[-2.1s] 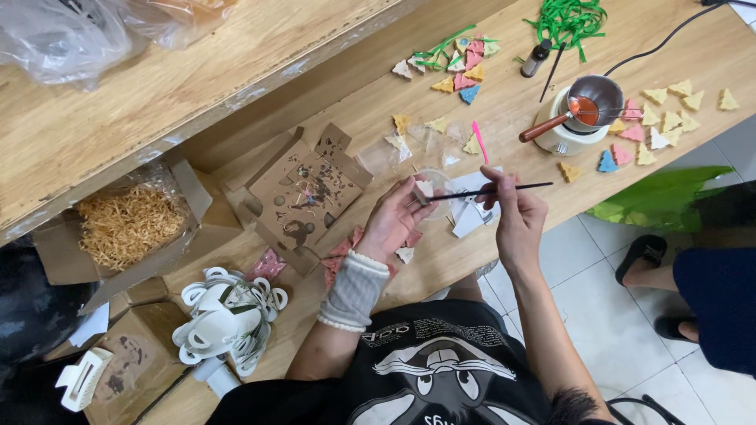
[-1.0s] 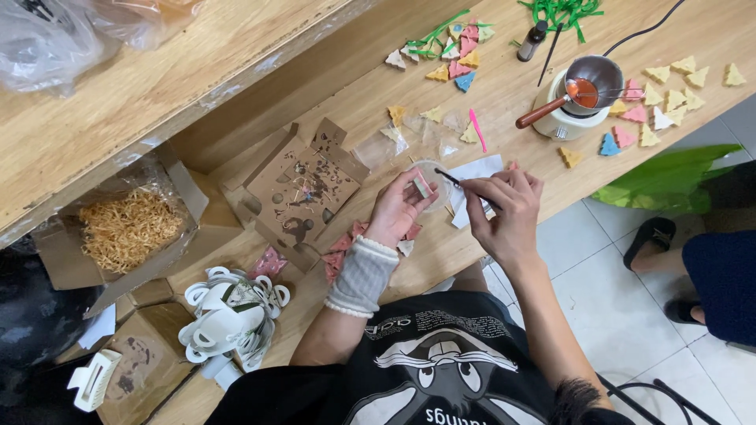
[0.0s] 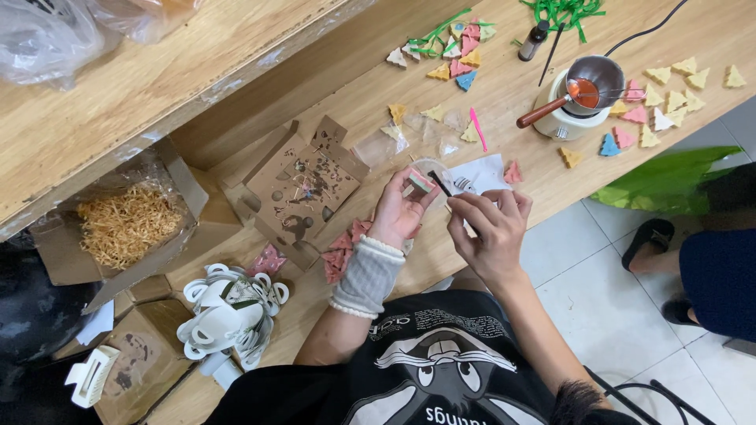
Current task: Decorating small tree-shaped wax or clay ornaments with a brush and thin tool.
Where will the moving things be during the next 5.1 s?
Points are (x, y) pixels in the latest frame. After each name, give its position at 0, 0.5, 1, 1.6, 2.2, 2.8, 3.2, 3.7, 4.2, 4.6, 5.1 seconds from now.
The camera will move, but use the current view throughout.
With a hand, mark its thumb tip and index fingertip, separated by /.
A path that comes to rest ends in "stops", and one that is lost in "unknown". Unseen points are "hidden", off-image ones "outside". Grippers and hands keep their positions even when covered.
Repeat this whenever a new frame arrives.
thin black paintbrush: (451, 201) (446, 200) (434, 198) (444, 206) (449, 208) (493, 185) (496, 179) (482, 181) (492, 184) (487, 185) (484, 178)
left hand: (406, 169)/(416, 172) (407, 171)/(417, 174) (413, 166)/(425, 172) (414, 166)/(422, 172) (416, 167)/(422, 169) (412, 161)/(425, 155) (406, 157)/(427, 153) (413, 159)/(431, 154) (411, 157)/(432, 163) (415, 164)/(432, 165) (424, 161)/(442, 158)
right hand: (454, 210)/(452, 201) (444, 211)/(445, 198) (428, 213)/(431, 197) (440, 209)/(448, 219) (443, 207)/(451, 214) (493, 187)/(492, 183) (500, 175)/(498, 175) (483, 180)/(483, 182) (493, 183)/(492, 185) (488, 184)/(488, 185) (486, 176)/(484, 177)

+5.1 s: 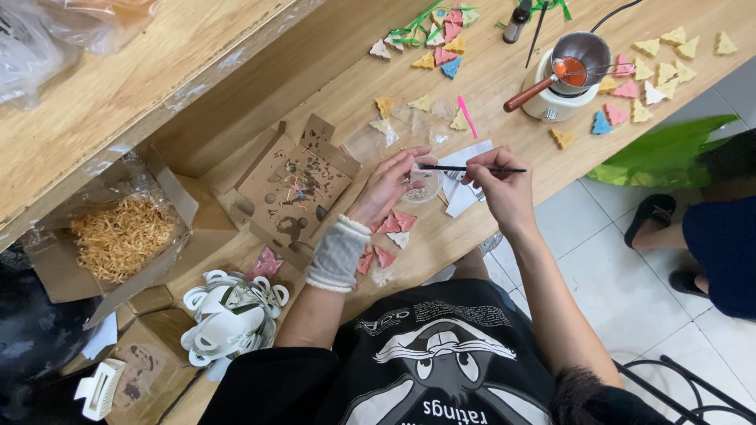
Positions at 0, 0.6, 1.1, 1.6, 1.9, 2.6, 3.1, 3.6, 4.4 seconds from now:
thin black paintbrush: (471, 169) (467, 171) (461, 171) (468, 170) (466, 165) (469, 160) (463, 170) (446, 184) (459, 182)
pale green and white tree ornament: (416, 172) (415, 172) (413, 174) (413, 181) (411, 181) (414, 178) (411, 176) (403, 174) (409, 154)
left hand: (410, 155)/(428, 151) (410, 159)/(426, 153) (407, 160)/(425, 153) (402, 161)/(420, 148) (410, 167)/(415, 140) (413, 167)/(421, 142) (407, 162)/(418, 139) (401, 148)/(414, 135) (392, 137)/(413, 137)
right hand: (473, 167)/(471, 168) (470, 168)/(468, 172) (463, 170)/(463, 175) (469, 166)/(468, 173) (468, 164)/(465, 164) (471, 158)/(469, 158) (463, 172)/(464, 174) (449, 182)/(447, 185) (459, 179)/(456, 181)

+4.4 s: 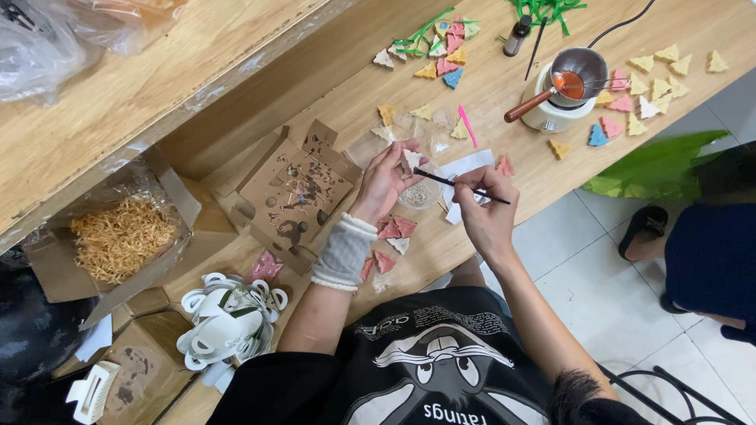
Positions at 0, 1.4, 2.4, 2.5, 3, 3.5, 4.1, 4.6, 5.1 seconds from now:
thin black paintbrush: (461, 187) (482, 171) (464, 181) (457, 186) (461, 175) (457, 180) (471, 180) (467, 179) (475, 172)
pale green and white tree ornament: (411, 159) (404, 170) (392, 181) (395, 186) (409, 184) (404, 192) (388, 193) stops
left hand: (394, 143)/(415, 143) (392, 149)/(413, 147) (376, 159)/(415, 139) (386, 151)/(419, 139) (394, 137)/(444, 148) (390, 144)/(440, 166) (372, 147)/(420, 168) (374, 149)/(416, 172) (376, 149)/(422, 171)
right hand: (461, 184)/(458, 186) (483, 169)/(479, 167) (464, 180)/(460, 180) (459, 187)/(455, 186) (462, 174)/(456, 175) (459, 180)/(454, 179) (473, 178)/(469, 183) (473, 179)/(466, 177) (477, 170)/(472, 170)

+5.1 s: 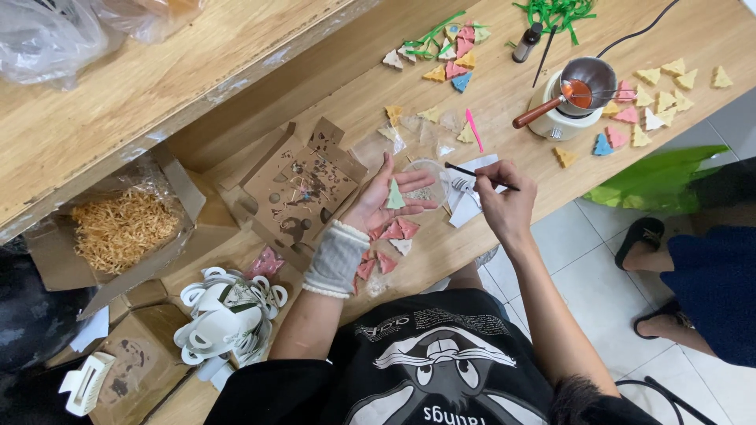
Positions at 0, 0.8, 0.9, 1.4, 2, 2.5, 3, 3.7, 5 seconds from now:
thin black paintbrush: (482, 177) (469, 178) (477, 179) (476, 178) (482, 179) (469, 187) (478, 181) (470, 184) (460, 175)
left hand: (383, 151)/(428, 174) (394, 151)/(424, 169) (392, 150)/(425, 171) (389, 149)/(425, 171) (389, 147)/(431, 165) (387, 144)/(423, 154) (384, 144)/(421, 150) (411, 181)/(421, 143) (403, 170)/(415, 140)
right hand: (484, 175)/(479, 175) (470, 176)/(466, 179) (478, 178)/(473, 179) (475, 179)/(472, 177) (484, 178)/(479, 178) (468, 189)/(464, 188) (480, 178)/(479, 180) (470, 183)/(467, 185) (462, 175)/(458, 178)

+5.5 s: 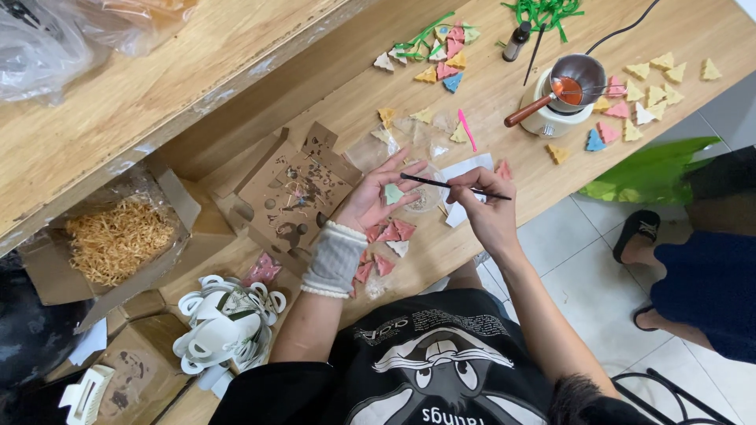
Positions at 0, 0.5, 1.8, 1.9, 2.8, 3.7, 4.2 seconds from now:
thin black paintbrush: (456, 187) (465, 214) (466, 191) (452, 195) (472, 186) (459, 189) (457, 188)
pale green and white tree ornament: (392, 194) (416, 206) (398, 200) (399, 201) (398, 207) stops
left hand: (398, 178)/(409, 148) (415, 178)/(439, 165) (401, 185)/(416, 149) (400, 189)/(419, 147) (402, 199)/(418, 150) (397, 193)/(412, 145) (393, 194)/(409, 151)
right hand: (454, 189)/(452, 189) (451, 218)/(451, 213) (467, 185)/(465, 191) (450, 193)/(450, 196) (469, 184)/(470, 187) (458, 185)/(458, 188) (457, 185)/(457, 189)

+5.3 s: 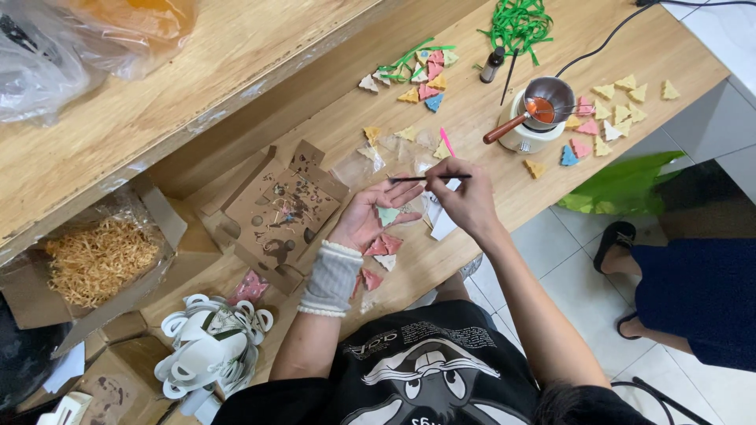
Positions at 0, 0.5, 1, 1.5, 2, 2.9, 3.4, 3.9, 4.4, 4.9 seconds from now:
thin black paintbrush: (430, 177) (425, 176) (544, 181) (475, 212) (470, 204) stops
pale green and white tree ornament: (387, 214) (390, 214) (351, 228) (363, 243) (419, 227) (417, 231) (411, 233) (440, 217) (551, 184) (558, 186)
left hand: (388, 203)/(410, 176) (390, 204)/(414, 173) (338, 200)/(361, 181) (338, 215)/(362, 192) (392, 198)/(415, 177) (388, 203)/(409, 181) (370, 210)/(398, 179) (400, 192)/(422, 165) (420, 187)/(437, 182) (408, 206)/(410, 198)
right hand: (434, 180)/(431, 180) (435, 176)/(430, 175) (548, 185)/(547, 176) (460, 244)/(461, 213) (514, 160)/(505, 168) (523, 148)/(520, 160) (457, 213)/(456, 192) (448, 237)/(440, 210) (571, 182)/(549, 191) (571, 180)/(564, 192)

